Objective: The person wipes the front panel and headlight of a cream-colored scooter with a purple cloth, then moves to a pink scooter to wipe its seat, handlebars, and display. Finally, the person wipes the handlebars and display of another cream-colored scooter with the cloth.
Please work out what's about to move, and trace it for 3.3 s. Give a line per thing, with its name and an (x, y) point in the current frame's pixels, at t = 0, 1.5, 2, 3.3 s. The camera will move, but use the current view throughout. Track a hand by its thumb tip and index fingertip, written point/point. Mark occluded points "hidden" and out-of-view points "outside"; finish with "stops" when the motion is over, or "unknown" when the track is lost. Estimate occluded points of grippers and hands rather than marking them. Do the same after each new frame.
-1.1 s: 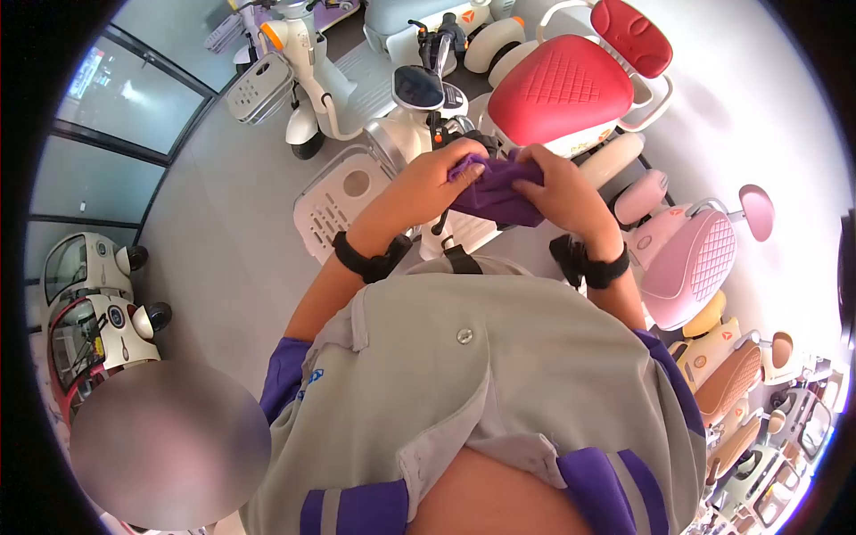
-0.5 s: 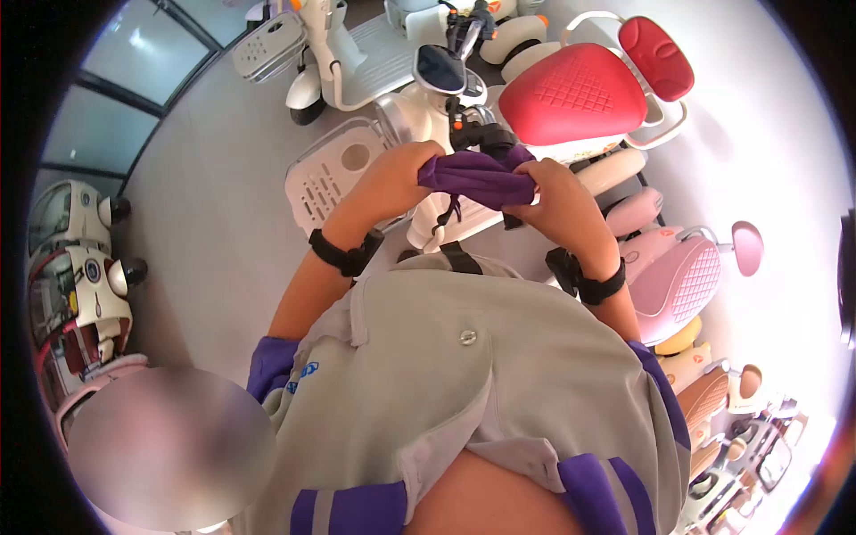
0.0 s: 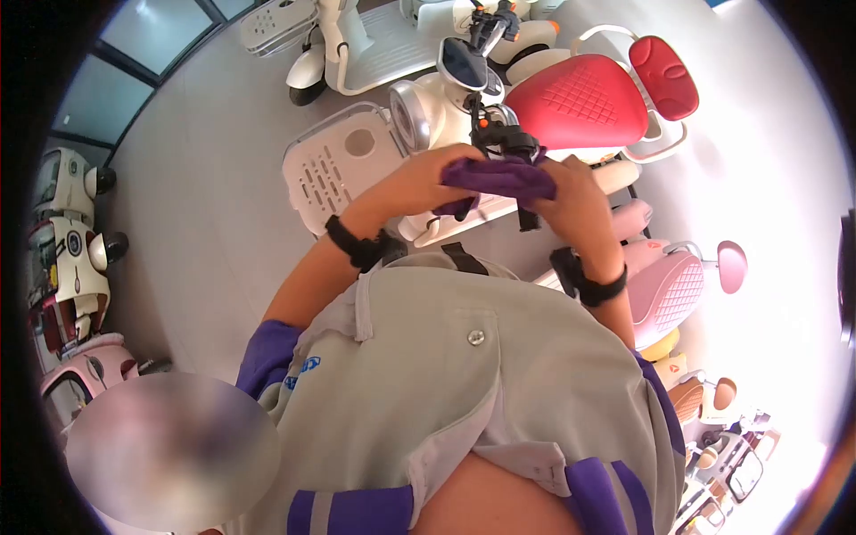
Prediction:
purple cloth: (496, 179) (506, 98) (519, 84) (488, 58)
left hand: (467, 197)/(481, 167) (468, 101)/(476, 83) (487, 71)/(495, 56) (477, 56)/(486, 49)
right hand: (531, 198)/(540, 177) (545, 115)/(528, 92) (550, 113)/(542, 90) (503, 76)/(501, 63)

